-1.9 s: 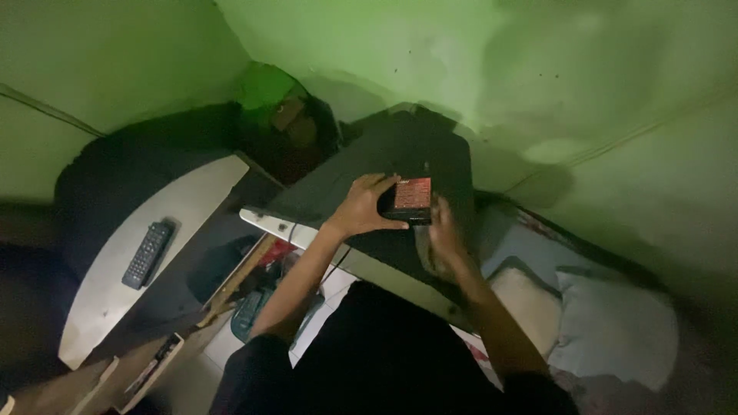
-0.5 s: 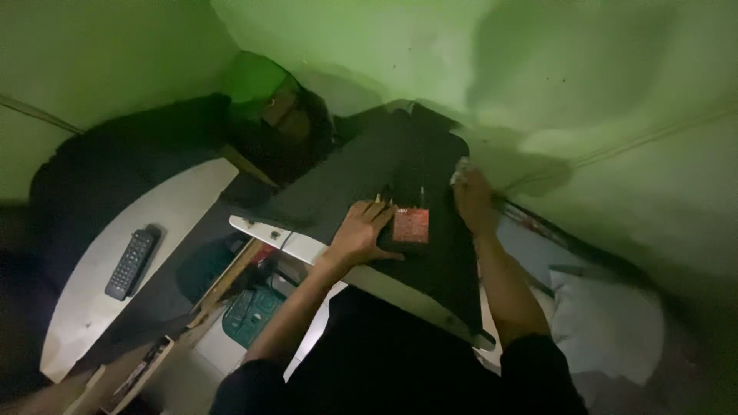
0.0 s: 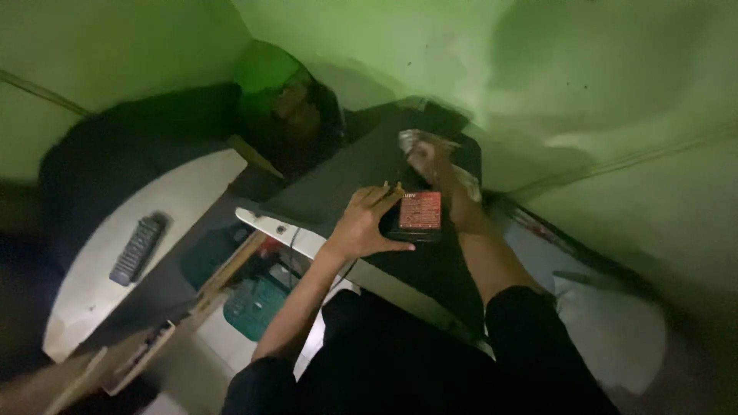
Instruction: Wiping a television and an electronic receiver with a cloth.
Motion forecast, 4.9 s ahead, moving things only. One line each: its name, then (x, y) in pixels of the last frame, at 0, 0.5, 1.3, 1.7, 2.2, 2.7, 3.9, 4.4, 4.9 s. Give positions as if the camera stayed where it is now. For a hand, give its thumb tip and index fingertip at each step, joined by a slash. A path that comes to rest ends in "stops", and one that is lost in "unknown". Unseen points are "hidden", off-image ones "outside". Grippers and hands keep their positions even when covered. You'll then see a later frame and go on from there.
striped white cloth: (436, 159) (464, 155) (474, 222) (474, 231) (461, 161) (390, 143) (374, 143) (349, 176) (345, 146)
black receiver box with red label: (407, 217) (409, 218) (411, 230) (407, 239) (398, 230) stops
left hand: (409, 246)/(400, 187) (413, 252)/(401, 195) (411, 261)/(407, 208) (400, 269)/(409, 221) (373, 250)/(357, 211) (350, 223)/(329, 199) stops
right hand: (414, 149)/(417, 148) (472, 150)/(473, 149) (470, 230)/(469, 212) (479, 213)/(486, 194) (459, 138)/(462, 135) (369, 133)/(376, 121) (330, 160)/(335, 157) (328, 172)/(325, 166) (336, 154)/(331, 146)

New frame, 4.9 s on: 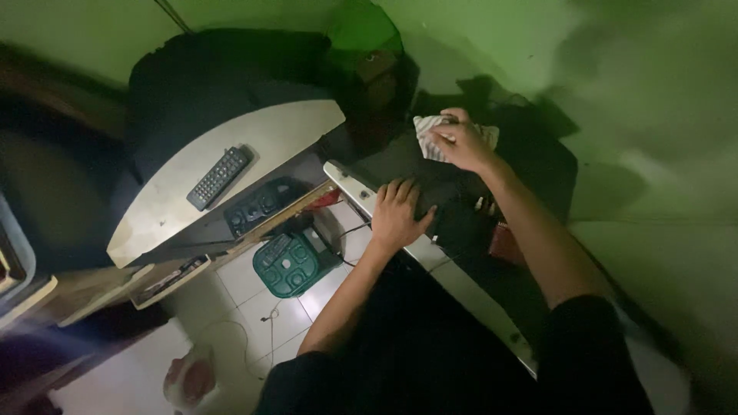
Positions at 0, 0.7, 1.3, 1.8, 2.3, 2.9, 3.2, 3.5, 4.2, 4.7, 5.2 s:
striped white cloth: (444, 136) (443, 136) (421, 139) (429, 133) (433, 133) (432, 135) (433, 130) (433, 128) (431, 131) (430, 135) (437, 130)
left hand: (434, 210)/(418, 184) (433, 209)/(418, 182) (433, 209)/(417, 179) (433, 209)/(416, 182) (433, 210)/(416, 187) (435, 210)/(417, 185) (434, 208)/(416, 186) (435, 209)/(417, 188) (435, 209)/(417, 188) (436, 211)/(415, 189) (416, 174)/(414, 166)
right hand: (432, 142)/(430, 132) (422, 166)/(428, 151) (406, 161)/(406, 155) (406, 157)/(406, 153) (421, 150)/(420, 145) (421, 156)/(422, 151) (421, 155)/(420, 150) (419, 154)/(419, 152) (421, 152)/(421, 148) (419, 156)/(420, 152) (426, 154)/(425, 151)

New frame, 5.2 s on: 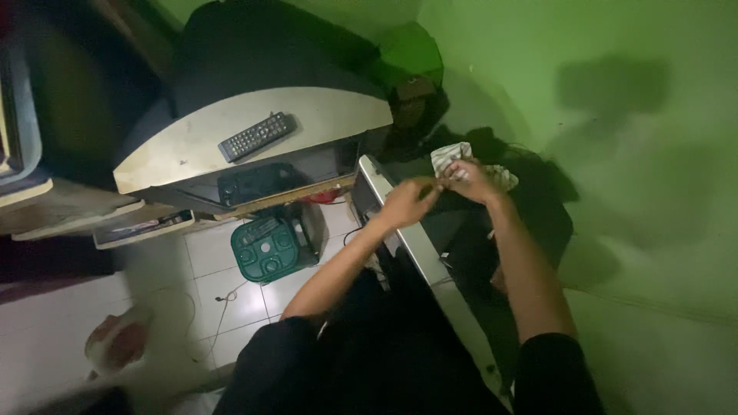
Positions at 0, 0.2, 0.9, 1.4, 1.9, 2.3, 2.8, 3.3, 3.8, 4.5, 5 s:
left hand: (439, 191)/(438, 184) (426, 177)/(423, 165) (428, 200)/(435, 177) (429, 200)/(435, 173) (427, 199)/(435, 171) (427, 197)/(430, 170) (426, 195)/(431, 168) (426, 195)/(428, 163) (425, 189)/(424, 160) (421, 182)/(419, 166) (421, 182)/(419, 166)
right hand: (445, 180)/(444, 177) (440, 175)/(446, 172) (438, 171)/(445, 169) (437, 171)/(446, 169) (438, 169)/(446, 167) (438, 166)/(446, 166) (439, 173)/(447, 167) (431, 175)/(444, 169) (439, 181)/(445, 171) (446, 179)/(446, 176) (450, 183)/(447, 179)

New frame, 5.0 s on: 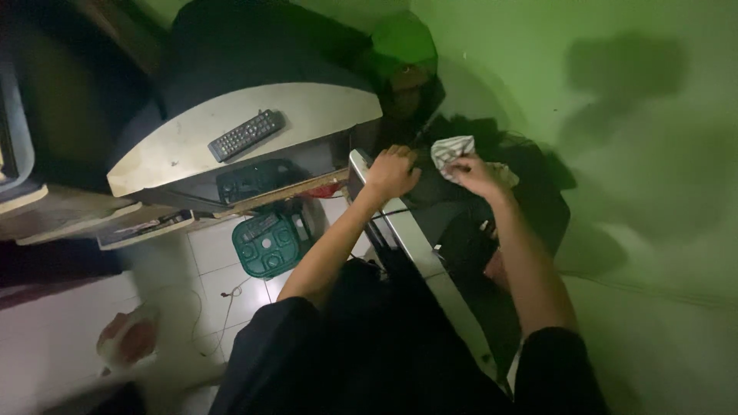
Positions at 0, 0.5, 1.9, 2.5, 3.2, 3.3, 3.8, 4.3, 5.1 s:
striped white cloth: (459, 156) (464, 153) (465, 182) (464, 183) (460, 183) (460, 183) (456, 180) (458, 179) (455, 167)
right hand: (449, 173)/(445, 169) (459, 168)/(459, 170) (476, 207)/(475, 192) (471, 210)/(470, 193) (469, 208)/(467, 185) (468, 207)/(471, 179) (463, 205)/(467, 163) (467, 207)/(470, 159) (462, 197)/(466, 157)

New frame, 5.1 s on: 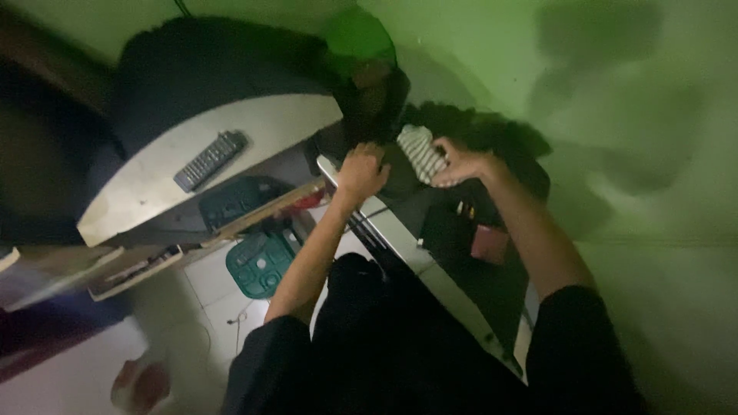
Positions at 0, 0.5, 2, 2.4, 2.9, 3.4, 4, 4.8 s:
striped white cloth: (426, 156) (425, 164) (434, 166) (446, 162) (460, 153) (456, 152) (517, 281) (516, 187)
right hand: (437, 184)/(436, 143) (441, 193)/(442, 153) (445, 190)/(444, 168) (462, 190)/(459, 166) (461, 175)/(465, 153) (495, 148)/(497, 130) (512, 263)/(510, 253) (504, 188)/(507, 184)

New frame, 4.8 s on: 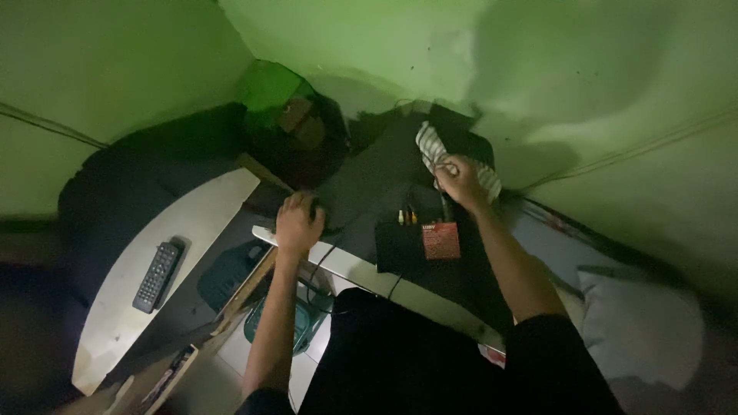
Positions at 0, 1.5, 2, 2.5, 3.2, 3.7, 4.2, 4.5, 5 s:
striped white cloth: (450, 161) (420, 130) (381, 142) (391, 131) (411, 131) (410, 129) (401, 132) (408, 126) (399, 125)
right hand: (439, 167)/(441, 162) (384, 138)/(382, 131) (386, 154)/(379, 144) (393, 144)/(389, 135) (392, 145)/(389, 143) (388, 145)/(382, 140) (383, 145)/(380, 143) (380, 144)/(374, 141) (390, 137)/(382, 133)

